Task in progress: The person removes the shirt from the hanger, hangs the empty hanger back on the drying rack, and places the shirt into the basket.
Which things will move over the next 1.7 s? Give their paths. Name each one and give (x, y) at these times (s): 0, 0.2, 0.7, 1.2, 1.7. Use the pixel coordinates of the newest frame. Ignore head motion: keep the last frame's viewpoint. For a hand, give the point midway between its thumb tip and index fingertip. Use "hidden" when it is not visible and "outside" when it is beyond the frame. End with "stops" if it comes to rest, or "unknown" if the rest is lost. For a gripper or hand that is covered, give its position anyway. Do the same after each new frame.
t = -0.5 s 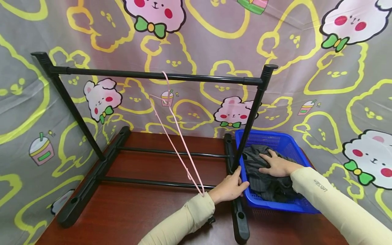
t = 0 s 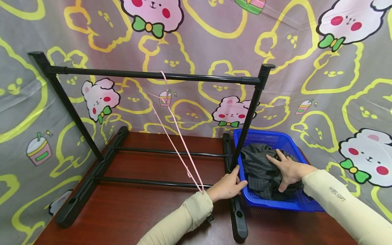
right hand: (271, 173) (269, 171) (260, 170) stops

